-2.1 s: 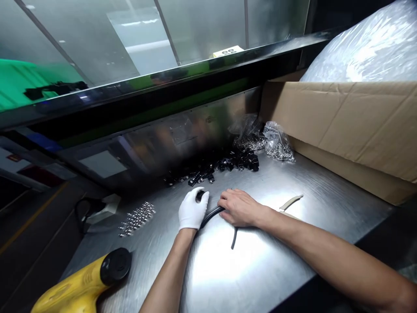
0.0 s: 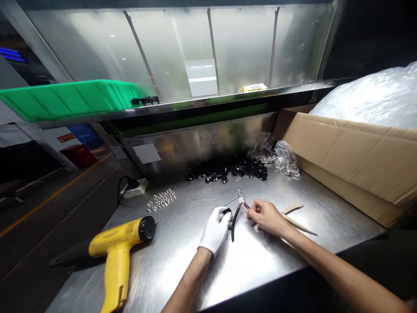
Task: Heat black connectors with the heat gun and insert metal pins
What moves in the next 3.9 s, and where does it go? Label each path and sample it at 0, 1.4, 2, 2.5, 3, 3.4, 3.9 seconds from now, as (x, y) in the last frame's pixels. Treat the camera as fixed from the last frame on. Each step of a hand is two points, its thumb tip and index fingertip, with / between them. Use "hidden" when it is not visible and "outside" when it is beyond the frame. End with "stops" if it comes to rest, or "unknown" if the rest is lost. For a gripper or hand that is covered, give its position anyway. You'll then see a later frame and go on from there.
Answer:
red and black handled pliers: (240, 209) (262, 224) (252, 232) (252, 231) (252, 233) (254, 235) (256, 235)
small black connector: (226, 212) (239, 217) (240, 220) (239, 216) (235, 216) (238, 218) (239, 222)
left hand: (232, 211)/(229, 210) (242, 224)/(241, 213) (245, 226)/(246, 213) (240, 221)/(241, 208) (242, 222)/(240, 209) (245, 226)/(243, 212) (247, 230)/(246, 214)
right hand: (246, 209)/(249, 213) (265, 238)/(261, 229) (263, 247)/(257, 240) (259, 246)/(253, 243) (259, 250)/(257, 252) (261, 250)/(263, 257) (264, 252)/(262, 252)

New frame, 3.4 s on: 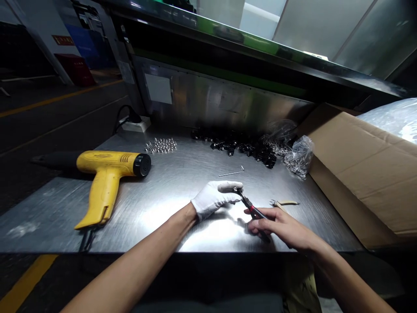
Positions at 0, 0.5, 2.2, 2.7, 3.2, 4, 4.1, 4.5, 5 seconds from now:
yellow heat gun: (109, 165) (109, 165) (109, 165) (108, 177) (226, 187) (265, 194) (264, 194) (261, 194) (258, 193)
red and black handled pliers: (252, 209) (253, 210) outside outside (41, 243) (161, 193) (161, 194) (162, 199) (163, 198)
small black connector: (237, 190) (237, 193) outside outside (41, 208) (170, 172) (170, 174) (175, 179) (176, 180)
right hand: (253, 224)/(251, 230) (254, 226)/(250, 226) outside (96, 203)/(113, 202) (210, 218)/(212, 206) (250, 213)/(250, 227) (250, 212)/(249, 226) (247, 213)/(246, 224) (247, 214)/(246, 225)

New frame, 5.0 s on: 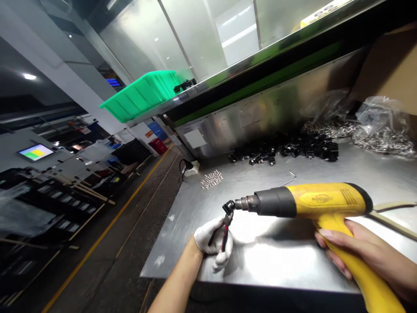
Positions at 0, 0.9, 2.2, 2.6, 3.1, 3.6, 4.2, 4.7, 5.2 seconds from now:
red and black handled pliers: (225, 226) (227, 226) (228, 223) (229, 223) (229, 222) (229, 222) (230, 221) (230, 220) (224, 209)
left hand: (226, 218)/(228, 256) (224, 216)/(229, 256) (226, 217)/(231, 254) (226, 217)/(231, 254) (226, 217)/(231, 254) (226, 216)/(235, 252) (228, 216)/(236, 251) (228, 216)/(238, 249) (227, 211)/(231, 215)

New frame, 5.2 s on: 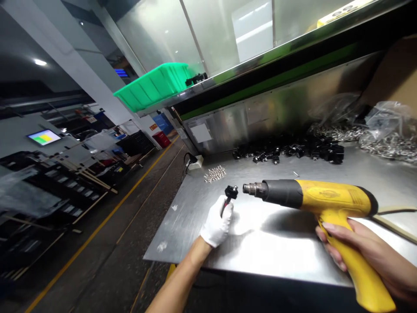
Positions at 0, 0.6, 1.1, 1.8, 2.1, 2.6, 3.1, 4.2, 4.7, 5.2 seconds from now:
left hand: (230, 204)/(232, 208) (225, 201)/(219, 196) (223, 199)/(215, 194) stops

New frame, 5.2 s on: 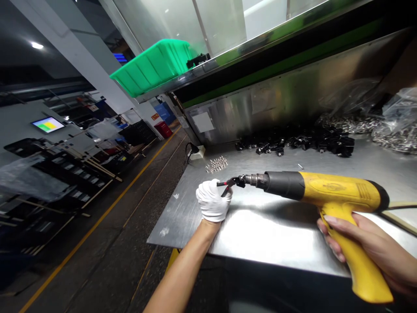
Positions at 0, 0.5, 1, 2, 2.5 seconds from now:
yellow heat gun: (332, 192) (332, 191) (330, 191) (290, 189) (183, 192)
red and black handled pliers: (228, 184) (225, 185) (225, 185) (208, 212) hidden
small black connector: (240, 181) (236, 182) (235, 183) (217, 200) hidden
left hand: (229, 187)/(217, 182) (226, 188)/(218, 182) (225, 188)/(219, 182) (212, 215)/(213, 209) unknown
right hand: (328, 218)/(323, 230) (327, 217)/(322, 228) (324, 216)/(320, 227) (281, 206)/(284, 218) (171, 205)/(178, 202)

